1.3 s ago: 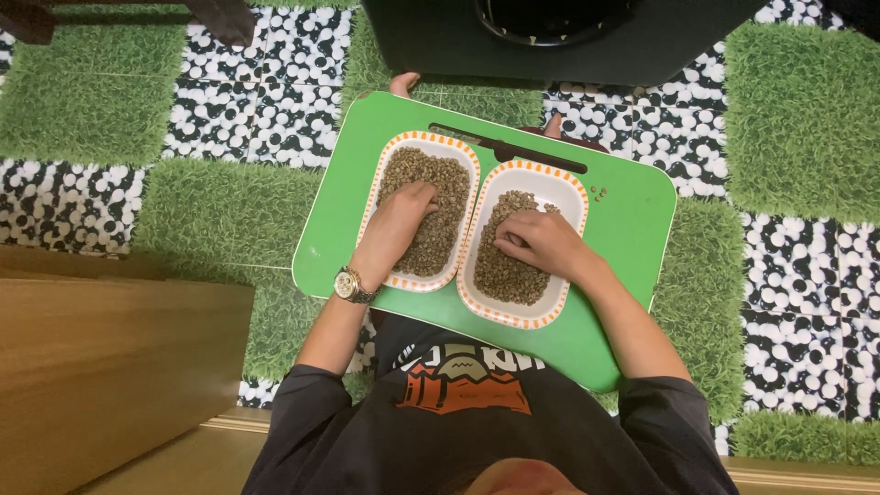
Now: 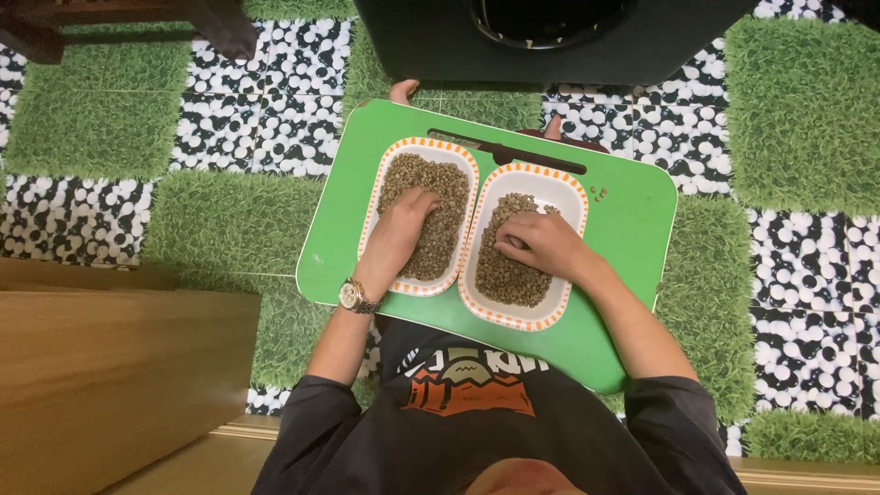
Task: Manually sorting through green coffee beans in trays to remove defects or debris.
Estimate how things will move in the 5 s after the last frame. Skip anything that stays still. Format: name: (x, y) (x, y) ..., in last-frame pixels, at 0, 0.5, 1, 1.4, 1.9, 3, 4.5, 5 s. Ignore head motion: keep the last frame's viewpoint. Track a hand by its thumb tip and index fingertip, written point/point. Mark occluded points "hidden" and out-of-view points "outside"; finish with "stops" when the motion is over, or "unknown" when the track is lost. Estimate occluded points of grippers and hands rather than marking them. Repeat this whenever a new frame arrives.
pinch of green coffee beans: hidden (461, 254) (473, 255) (479, 253) (480, 254) (481, 250) hidden hidden
left hand: (438, 206)/(437, 205) (476, 248)/(473, 249) (494, 249)/(490, 248) (491, 247)/(492, 249) (496, 251)/(489, 244) (490, 246)/(486, 245) (430, 221)/(441, 182) (409, 229)/(431, 193)
right hand: (500, 244)/(506, 242) (494, 264)/(496, 247) (494, 256)/(495, 247) (499, 249)/(498, 246) (499, 255)/(499, 249) (500, 254)/(497, 251) (505, 233)/(504, 233) (503, 234)/(505, 234)

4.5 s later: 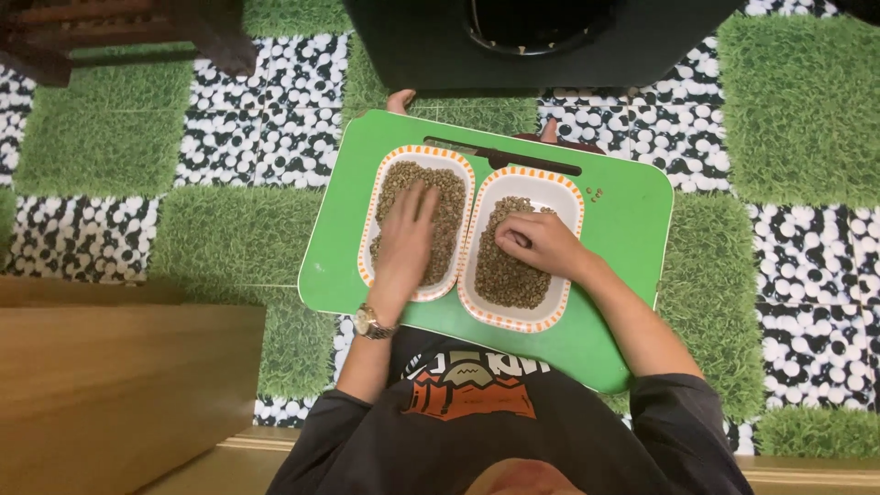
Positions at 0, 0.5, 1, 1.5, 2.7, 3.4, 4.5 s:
left hand: (426, 227)/(436, 188) (406, 236)/(426, 200) (421, 223)/(427, 220) (423, 224)/(426, 221) (492, 262)/(487, 261) (492, 263)/(491, 255) (425, 212)/(423, 210)
right hand: (501, 237)/(500, 236) (499, 237)/(502, 237) (499, 239)/(500, 238) (497, 242)/(500, 240) (490, 260)/(500, 255) (490, 256)/(500, 252) (489, 251)/(495, 247)

